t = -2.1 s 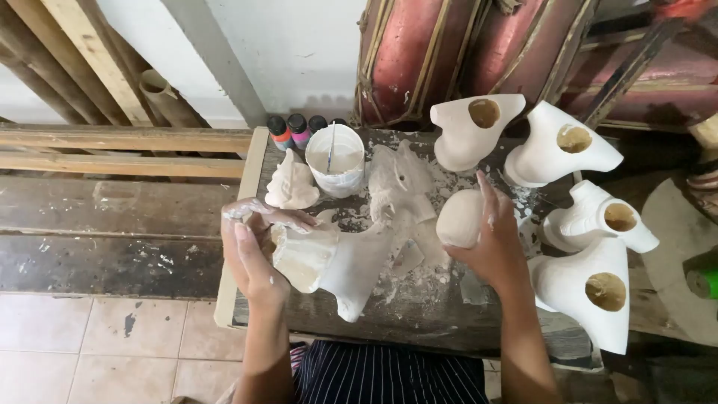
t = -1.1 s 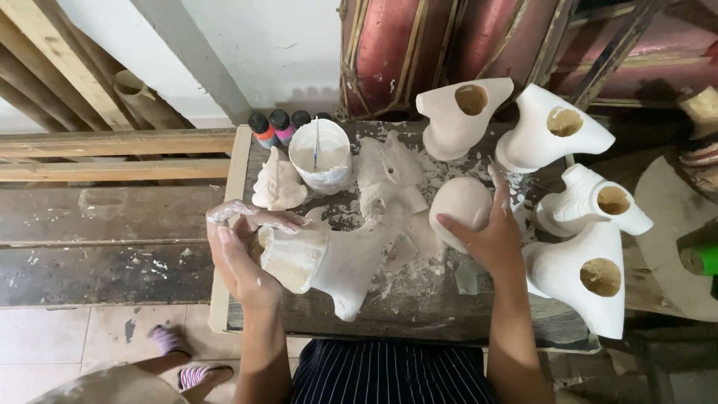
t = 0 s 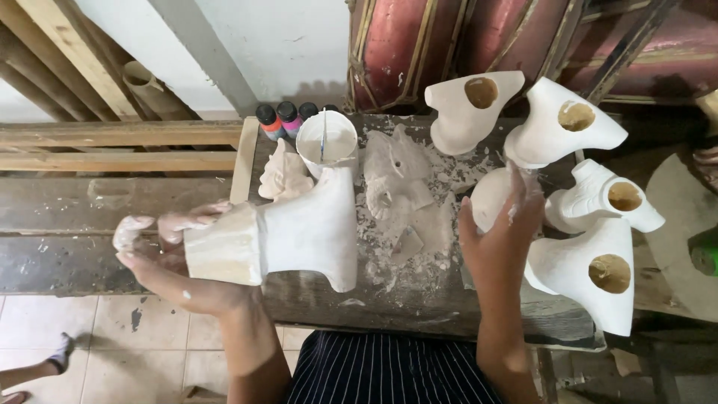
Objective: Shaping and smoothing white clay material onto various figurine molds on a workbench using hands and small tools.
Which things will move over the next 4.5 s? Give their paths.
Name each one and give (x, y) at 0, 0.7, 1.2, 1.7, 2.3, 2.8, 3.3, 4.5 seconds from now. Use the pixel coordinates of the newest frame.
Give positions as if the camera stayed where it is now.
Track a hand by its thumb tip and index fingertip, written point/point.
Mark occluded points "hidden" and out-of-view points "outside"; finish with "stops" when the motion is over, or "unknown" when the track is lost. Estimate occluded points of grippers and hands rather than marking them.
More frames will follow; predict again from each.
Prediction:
white torso figurine with tapered wooden base: (286, 236) (216, 258) (235, 256) (246, 255) (258, 255) (258, 253) (260, 250) (377, 217)
round white figurine head: (497, 200) (470, 188) (470, 188) (471, 188) (500, 199) (505, 197) (508, 194) (500, 208)
small flat clay-covered scraper: (408, 244) (408, 244) (408, 244) (408, 244) (408, 244) (408, 244) (408, 244) (426, 235)
left hand: (128, 256)/(146, 226) (40, 315)/(53, 283) (68, 298)/(99, 277) (81, 292)/(112, 264) (108, 288)/(102, 264) (119, 278)/(100, 256) (112, 280)/(102, 258) (278, 215)/(300, 191)
right hand: (467, 201)/(512, 164) (417, 205)/(430, 191) (398, 208)/(415, 196) (454, 217)/(461, 188) (457, 219)/(532, 204) (473, 205)/(537, 203) (495, 200)/(546, 202) (425, 242)/(434, 220)

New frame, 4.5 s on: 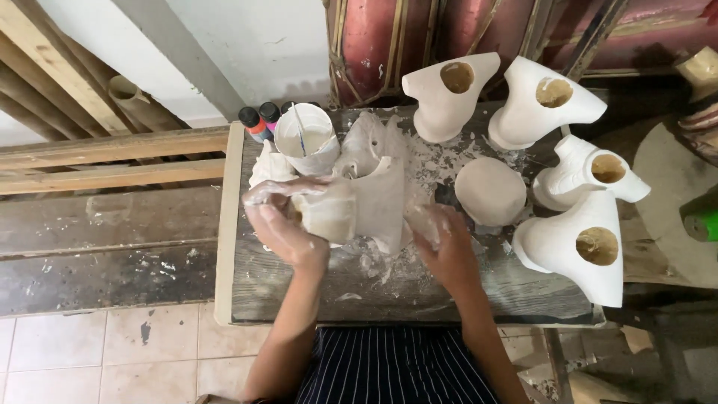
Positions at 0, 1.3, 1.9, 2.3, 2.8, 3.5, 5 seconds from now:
white torso figurine with tapered wooden base: (359, 208) (397, 219) (397, 217) (388, 214) (392, 212) (395, 212) (396, 205)
small flat clay-covered scraper: (417, 224) (422, 211) (413, 197) (406, 197) (410, 201) (411, 197) (402, 221)
left hand: (259, 213)/(280, 188) (378, 181)/(385, 178) (388, 178)/(385, 170) (375, 174)/(375, 168) stops
right hand: (415, 231)/(421, 208) (423, 213)/(422, 202) (416, 201)/(410, 194) (412, 196)/(399, 193) (417, 201)/(403, 198) (424, 195)/(403, 194) (411, 220)/(394, 217)

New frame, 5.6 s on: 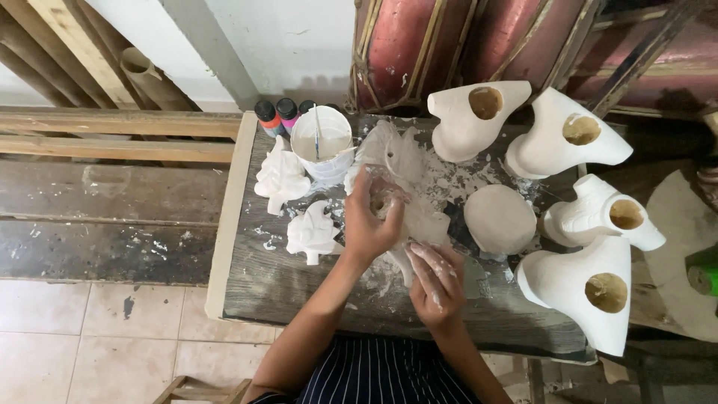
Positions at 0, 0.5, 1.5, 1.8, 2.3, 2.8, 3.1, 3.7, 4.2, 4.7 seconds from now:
small flat clay-covered scraper: (408, 245) (411, 241) (415, 241) (416, 240) (416, 242) (419, 238) (420, 228) (423, 223) (422, 233) (415, 238)
left hand: (399, 196)/(394, 184) (398, 196)/(396, 181) (408, 200)/(403, 182) (405, 199)/(402, 183) (407, 198)/(402, 181) (408, 198)/(404, 180) (409, 198)/(402, 178) (409, 194)/(402, 178) (385, 175)/(399, 166) (368, 183)/(387, 156)
right hand: (416, 254)/(403, 251) (417, 248)/(405, 243) (423, 250)/(408, 246) (424, 247)/(409, 243) (422, 246)/(409, 245) (426, 242)/(413, 240) (430, 233)/(413, 231) (436, 229)/(418, 223) (431, 239)/(415, 236) (421, 244)/(410, 241)

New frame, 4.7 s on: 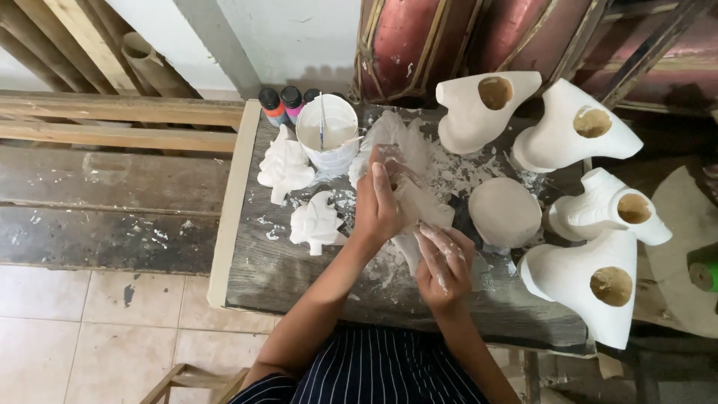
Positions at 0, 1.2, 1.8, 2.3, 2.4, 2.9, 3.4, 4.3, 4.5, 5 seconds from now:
white torso figurine with tapered wooden base: (415, 215) (414, 217) (414, 215) (413, 217) (413, 216) (412, 216) (421, 226) (421, 226) (428, 237) (427, 242)
small flat clay-covered scraper: (418, 228) (416, 235) (415, 233) (425, 213) (425, 210) (426, 220) (439, 208) (442, 228) stops
left hand: (372, 172)/(390, 145) (374, 176)/(395, 151) (374, 172)/(390, 146) (385, 173)/(394, 137) (382, 172)/(390, 136) (380, 174)/(385, 140) (399, 167)/(406, 129) (386, 167)/(397, 122) (396, 172)/(406, 127) (401, 163)/(412, 122)
right hand: (425, 234)/(413, 230) (424, 243)/(411, 239) (421, 241)/(410, 237) (437, 219)/(418, 214) (438, 214)/(419, 210) (444, 222)/(420, 221) (453, 211)/(433, 212) (447, 228)/(435, 230) (460, 225)/(442, 223) (456, 228)/(441, 228)

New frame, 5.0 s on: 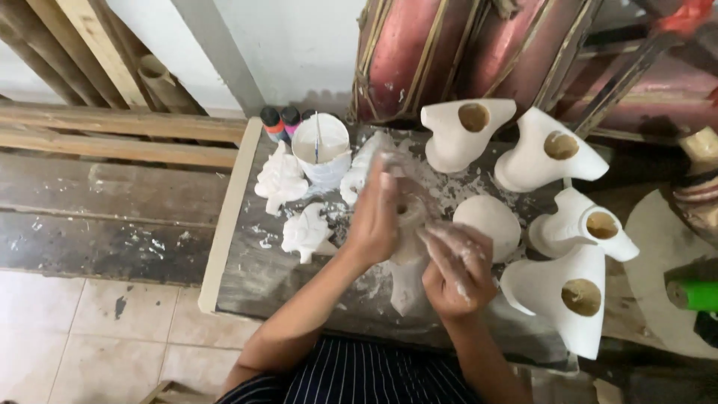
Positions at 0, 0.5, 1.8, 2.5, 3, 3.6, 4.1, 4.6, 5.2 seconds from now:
white torso figurine with tapered wooden base: (408, 247) (399, 235) (391, 249) (379, 241) (372, 245) (376, 248) (373, 249) (372, 253) (402, 261)
left hand: (386, 172)/(398, 137) (368, 160)/(396, 161) (331, 179)/(319, 145) (314, 182)/(307, 151) (297, 201)/(292, 174) (306, 202)/(301, 170) (304, 205)/(297, 173) (303, 210)/(294, 178) (358, 243)/(329, 203)
right hand: (433, 232)/(420, 232) (418, 244)/(417, 238) (449, 251)/(448, 231) (468, 222)/(471, 213) (427, 247)/(419, 233) (466, 219)/(458, 209) (460, 217)/(450, 207) (457, 226)/(439, 225) (418, 272)/(434, 232)

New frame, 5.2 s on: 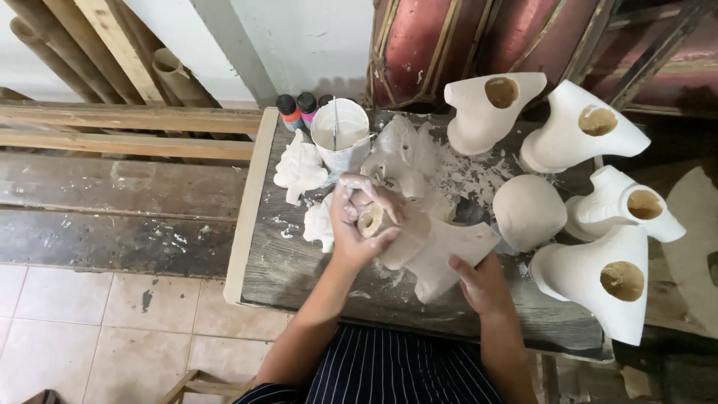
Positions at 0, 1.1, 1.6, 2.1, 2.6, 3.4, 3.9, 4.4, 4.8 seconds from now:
white torso figurine with tapered wooden base: (431, 247) (430, 264) (433, 244) (411, 187) (451, 176) (455, 146) (466, 132) (493, 118) (494, 129)
left hand: (388, 228)/(356, 189) (373, 222)/(377, 247) (389, 274)/(411, 262) (387, 230)/(384, 189) (402, 218)/(423, 186) (395, 167)/(412, 152) (415, 149)/(446, 127) (460, 190)/(470, 147) (420, 179)/(444, 145)
right hand: (446, 258)/(459, 217) (473, 274)/(471, 260) (498, 230)/(524, 202) (443, 242)/(462, 213) (416, 222)/(449, 176) (470, 199)/(481, 166) (494, 199)/(496, 161) (459, 191)/(524, 147) (494, 208)/(475, 153)

